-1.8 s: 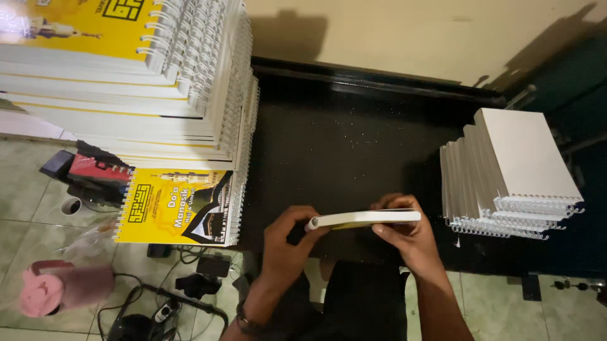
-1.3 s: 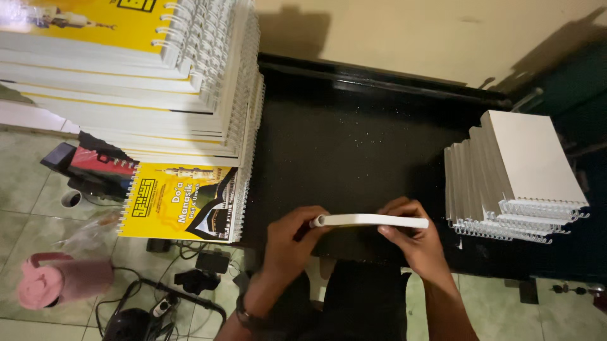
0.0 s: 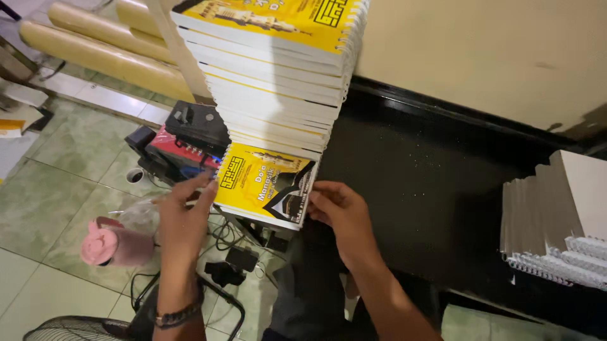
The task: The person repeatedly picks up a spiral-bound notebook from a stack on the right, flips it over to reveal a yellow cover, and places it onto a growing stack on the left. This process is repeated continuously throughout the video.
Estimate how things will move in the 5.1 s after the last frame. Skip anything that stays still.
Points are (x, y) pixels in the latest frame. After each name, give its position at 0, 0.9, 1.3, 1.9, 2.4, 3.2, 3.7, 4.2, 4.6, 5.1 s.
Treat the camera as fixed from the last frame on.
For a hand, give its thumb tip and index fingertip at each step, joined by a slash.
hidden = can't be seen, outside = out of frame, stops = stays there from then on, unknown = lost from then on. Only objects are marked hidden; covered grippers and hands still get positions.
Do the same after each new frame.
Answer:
spiral notebook with yellow cover: (588, 197) (588, 197) (588, 197) (588, 197) outside (521, 250) (426, 226) (437, 232) (428, 221) (418, 196)
left hand: (214, 182)/(208, 174) (215, 205)/(209, 189) (215, 207)/(208, 193) (369, 261)/(380, 258) (397, 246)/(404, 236) (388, 228)/(398, 221) (417, 231)/(417, 214) (430, 230)/(437, 215) (405, 228)/(403, 214) (402, 210)/(376, 177)
right hand: (310, 194)/(313, 186) (297, 222)/(317, 182) (294, 224)/(315, 187) outside outside (600, 259)/(593, 244) (443, 240)/(438, 203) (468, 240)/(462, 216) (470, 220)/(466, 196) (451, 166)/(456, 160)

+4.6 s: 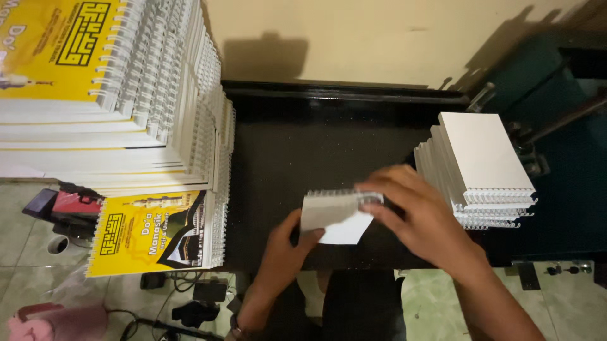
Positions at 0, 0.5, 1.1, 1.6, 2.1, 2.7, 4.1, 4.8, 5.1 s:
spiral notebook with yellow cover: (339, 217) (334, 188) (334, 188) (340, 134) (340, 136) stops
left hand: (320, 230)/(319, 214) (315, 211)/(283, 184) (328, 225)/(300, 177) (340, 162)/(310, 116) (338, 163)/(309, 120) (339, 161)/(310, 123) stops
right hand: (366, 210)/(356, 186) (354, 151)/(360, 142) (335, 232)/(359, 193) (344, 167)/(365, 135) stops

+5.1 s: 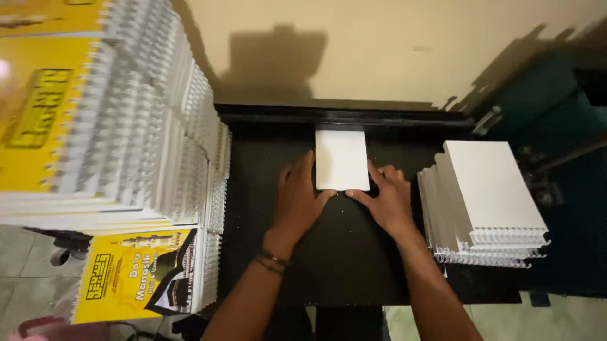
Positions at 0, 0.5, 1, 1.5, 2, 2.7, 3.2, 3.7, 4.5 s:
spiral notebook with yellow cover: (341, 159) (342, 157) (342, 205) (342, 213) (349, 229) (360, 228) (350, 232) (319, 226) (343, 234)
left hand: (335, 189)/(311, 149) (332, 190)/(309, 149) (326, 183)/(314, 172) (328, 185)/(328, 174) (363, 311)/(352, 316) (365, 298)/(360, 248) (342, 268)/(337, 251) (303, 259)/(290, 230) (318, 247)/(312, 232)
right hand: (349, 191)/(367, 159) (348, 191)/(366, 157) (372, 176)/(375, 179) (374, 200)/(397, 171) (367, 240)/(367, 230) (372, 245)/(368, 230) (364, 252)/(394, 206) (384, 237)/(386, 217) (379, 237)/(383, 221)

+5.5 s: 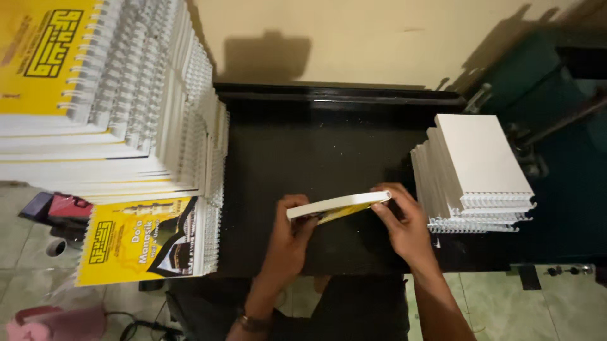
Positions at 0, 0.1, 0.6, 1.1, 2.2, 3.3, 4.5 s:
spiral notebook with yellow cover: (340, 207) (339, 205) (338, 232) (256, 243) (138, 239) (135, 237) (125, 239)
left hand: (312, 217)/(307, 206) (310, 219)/(306, 204) (297, 232)/(281, 199) (200, 307)/(200, 268) (80, 289)/(62, 274) (67, 292)/(77, 266) (301, 294)/(314, 284)
right hand: (373, 202)/(369, 192) (373, 204)/(369, 190) (355, 221)/(355, 197) (301, 239)/(305, 188) (186, 248)/(192, 208) (171, 297)/(200, 240) (500, 235)/(504, 216)

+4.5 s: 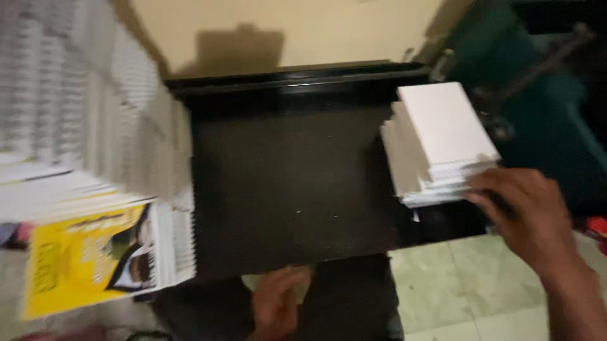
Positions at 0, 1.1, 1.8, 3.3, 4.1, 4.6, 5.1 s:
spiral notebook with yellow cover: (446, 123) (412, 177) (313, 203) (316, 183) (310, 151) (303, 124) (305, 124)
left hand: (287, 286)/(300, 275) (289, 268)/(298, 259) (297, 208)/(298, 191) (293, 211)/(270, 186) (304, 189)/(277, 149) (304, 152)/(275, 119) (302, 152)/(275, 121)
right hand: (472, 200)/(473, 181) (489, 151)/(467, 138) (331, 210)/(313, 179) (332, 151)/(341, 134) (320, 187)/(333, 150) (314, 157)/(328, 122) (315, 155)/(328, 122)

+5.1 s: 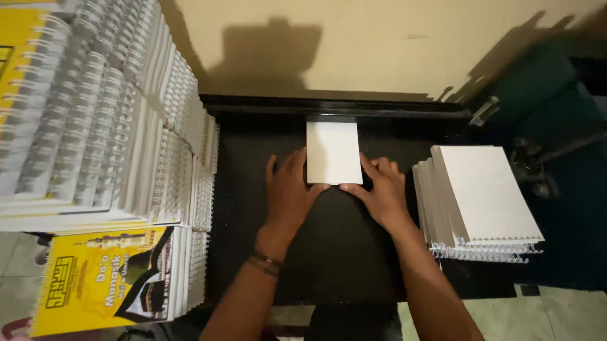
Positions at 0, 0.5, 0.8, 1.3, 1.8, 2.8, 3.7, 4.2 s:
spiral notebook with yellow cover: (334, 152) (334, 151) (333, 152) (336, 151) (337, 154) (335, 153) (331, 204) (359, 245)
left hand: (329, 184)/(305, 147) (326, 185)/(305, 148) (327, 184)/(305, 149) (329, 184)/(306, 149) (328, 186)/(307, 150) (326, 185)/(306, 151) (318, 195)/(298, 175) (328, 250)/(333, 234)
right hand: (341, 187)/(359, 153) (343, 186)/(359, 153) (342, 186)/(359, 154) (343, 186)/(359, 154) (346, 188)/(361, 156) (344, 189)/(361, 157) (343, 193)/(356, 180) (370, 249)/(369, 232)

